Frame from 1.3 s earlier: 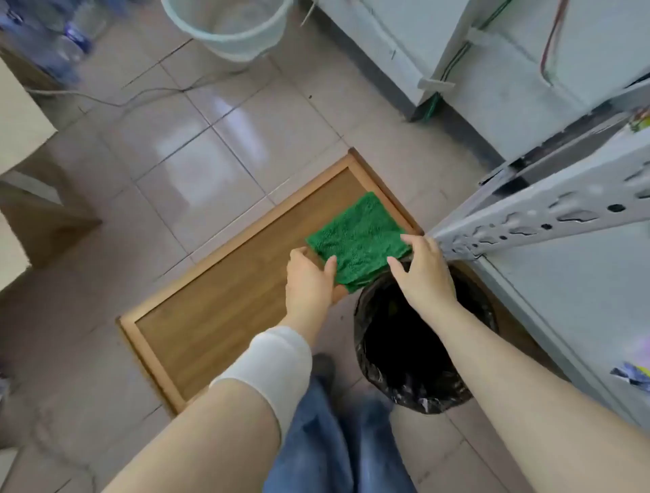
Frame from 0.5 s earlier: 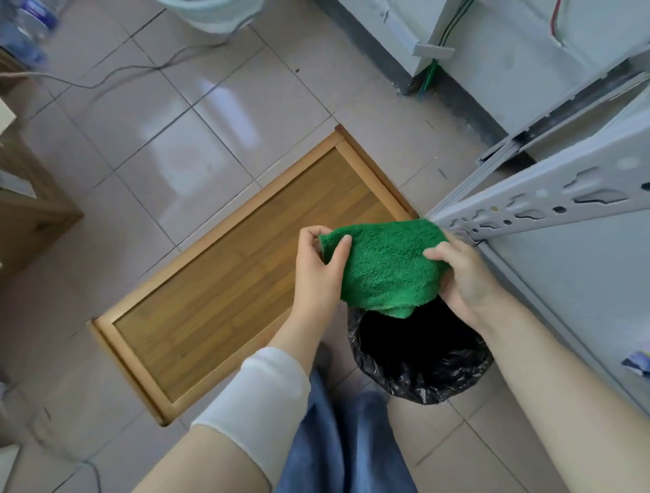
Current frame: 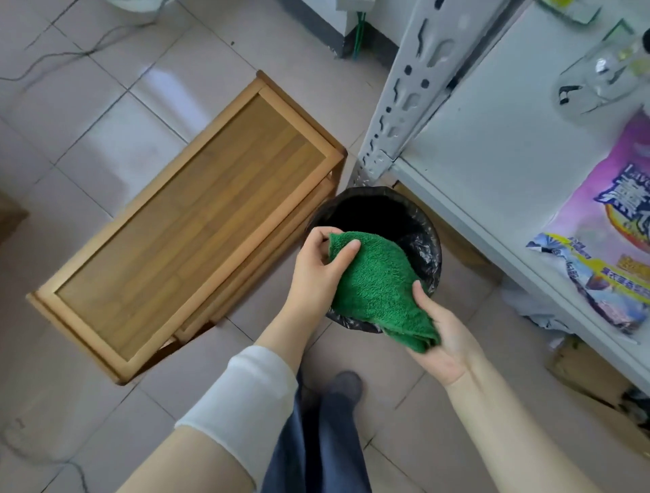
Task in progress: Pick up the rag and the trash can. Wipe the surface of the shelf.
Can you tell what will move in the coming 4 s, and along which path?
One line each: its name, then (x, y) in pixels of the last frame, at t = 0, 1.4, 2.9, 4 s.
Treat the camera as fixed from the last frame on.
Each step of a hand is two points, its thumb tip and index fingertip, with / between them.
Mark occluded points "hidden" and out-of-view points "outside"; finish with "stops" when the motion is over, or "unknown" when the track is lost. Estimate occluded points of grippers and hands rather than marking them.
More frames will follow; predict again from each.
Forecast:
green rag: (381, 288) (431, 320) hidden hidden
trash can with black liner: (374, 244) (376, 273) hidden hidden
left hand: (358, 241)/(351, 239) (326, 246)/(314, 250) unknown
right hand: (419, 295)/(384, 280) (458, 311)/(433, 301) unknown

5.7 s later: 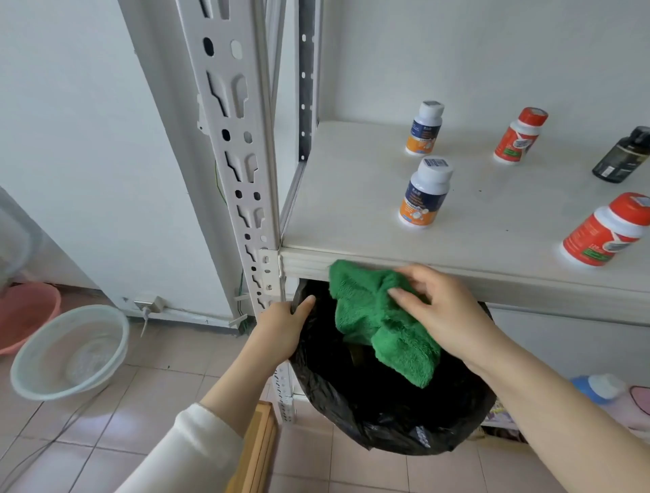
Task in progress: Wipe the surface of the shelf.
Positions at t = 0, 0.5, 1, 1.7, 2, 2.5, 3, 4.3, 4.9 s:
green rag: (384, 320) (563, 165) (491, 181) (525, 335) (547, 350) outside outside outside outside
trash can with black liner: (391, 371) (467, 373) (463, 362) (476, 377) (498, 390) (606, 417) outside outside outside
left hand: (312, 294)/(292, 322) (375, 298)/(358, 324) (374, 288)/(359, 314) (397, 294)/(380, 321) (415, 305)/(397, 330) (517, 333)/(506, 364) (587, 335)/(570, 360) (624, 331)/(596, 360) (645, 332)/(606, 356)
right hand: (383, 293)/(373, 281) (600, 126)/(591, 115) (462, 183)/(454, 171) (504, 316)/(485, 304) (560, 310)/(545, 295) outside outside outside outside

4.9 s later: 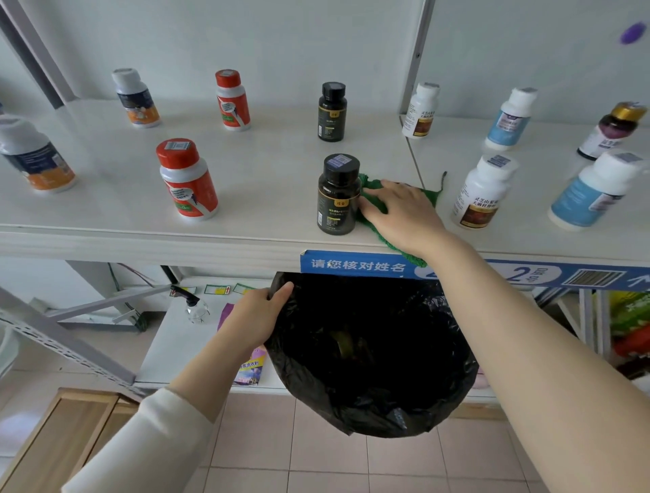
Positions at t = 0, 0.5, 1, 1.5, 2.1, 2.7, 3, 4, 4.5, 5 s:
green rag: (391, 211) (381, 216) (438, 313) (542, 369) outside outside (631, 176) (646, 184) outside outside
trash can with black liner: (372, 348) (368, 349) (382, 364) (479, 394) (623, 404) outside outside outside outside outside
left hand: (291, 281)/(280, 309) (294, 279)/(285, 307) (306, 299)/(296, 331) (404, 322)/(383, 348) (537, 321)/(516, 347) (567, 299)/(552, 323) (570, 299)/(575, 323) (574, 285)/(567, 305) (583, 286)/(554, 301) (577, 286)/(548, 297)
right hand: (357, 197)/(362, 185) (363, 221)/(384, 210) (426, 282)/(431, 263) (564, 314)/(525, 319) outside outside (638, 163)/(615, 160) outside/(624, 173) outside outside

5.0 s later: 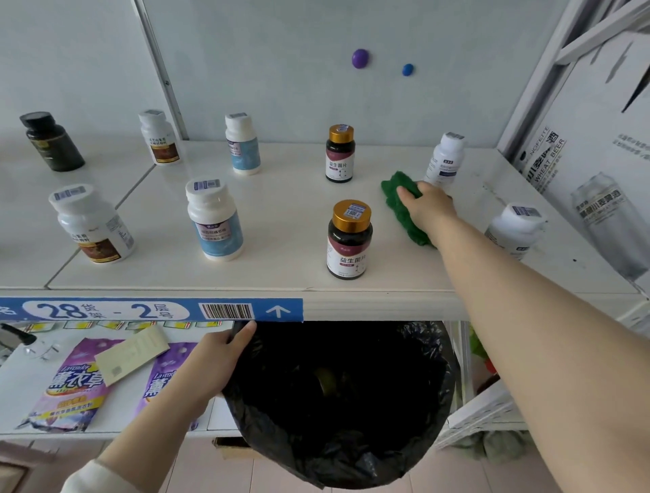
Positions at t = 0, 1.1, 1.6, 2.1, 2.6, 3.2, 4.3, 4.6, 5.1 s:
green rag: (408, 207) (444, 384) (634, 249) (550, 185) (498, 169) (524, 222) (576, 286) (611, 348) (551, 426)
trash can with black liner: (340, 398) (411, 430) (507, 411) (533, 397) (527, 374) (532, 395) (520, 393) (512, 395) (496, 429)
left hand: (253, 316)/(251, 327) (330, 353)/(321, 383) (418, 346)/(409, 379) (434, 321)/(417, 350) (423, 317)/(427, 341) (433, 314)/(440, 341) (433, 313)/(436, 341) (432, 318)/(421, 346) (413, 385)/(405, 412)
right hand: (400, 185)/(405, 198) (440, 345)/(440, 319) outside/(631, 198) (551, 153)/(547, 155) (490, 152)/(491, 147) (509, 206)/(499, 202) (558, 271)/(540, 250) (592, 325)/(570, 295) (531, 404)/(509, 372)

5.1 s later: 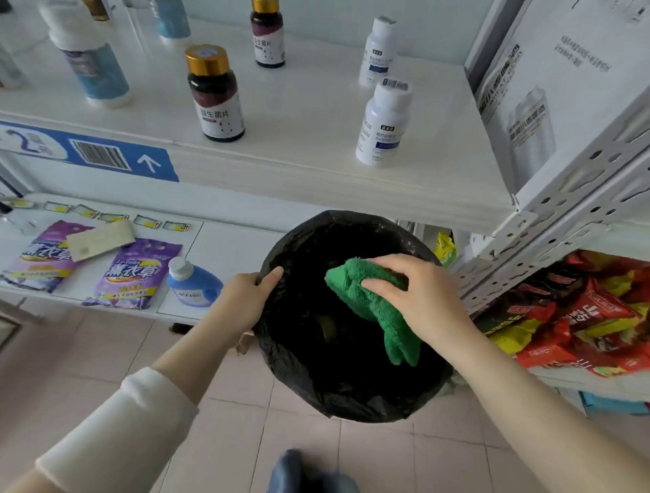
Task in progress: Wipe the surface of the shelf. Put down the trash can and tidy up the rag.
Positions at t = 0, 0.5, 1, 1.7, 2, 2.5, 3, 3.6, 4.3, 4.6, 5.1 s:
green rag: (374, 303) (183, 346) outside outside outside outside outside outside outside outside outside
trash can with black liner: (352, 317) (204, 351) outside outside outside outside outside outside stops
left hand: (279, 264)/(275, 291) (68, 357)/(81, 393) outside outside outside outside outside outside outside outside outside
right hand: (359, 280)/(355, 255) (153, 314)/(159, 302) outside outside outside outside outside outside outside outside outside

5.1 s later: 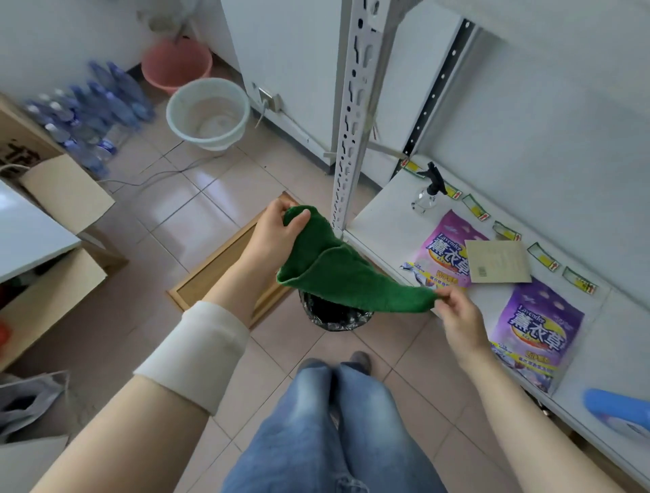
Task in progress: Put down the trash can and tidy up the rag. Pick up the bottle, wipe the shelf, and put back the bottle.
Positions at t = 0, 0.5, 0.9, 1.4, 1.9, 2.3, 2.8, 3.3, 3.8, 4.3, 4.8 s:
green rag: (340, 269) (365, 242) (355, 200) (374, 217) (411, 250) (406, 257) (386, 241) (440, 204) (574, 1) outside outside
left hand: (307, 204)/(300, 210) (386, 161)/(376, 169) (383, 114)/(370, 120) (296, 172)/(287, 158) (384, 241)/(379, 260) (351, 214)/(345, 201) (338, 178)/(342, 161) (346, 106)/(322, 126) unknown
right hand: (432, 299)/(427, 293) (403, 285)/(416, 313) (380, 242)/(381, 234) (399, 175)/(397, 179) (444, 191)/(429, 192) (458, 229)/(464, 232) (461, 265)/(474, 242) (556, 174)/(557, 180) outside unknown

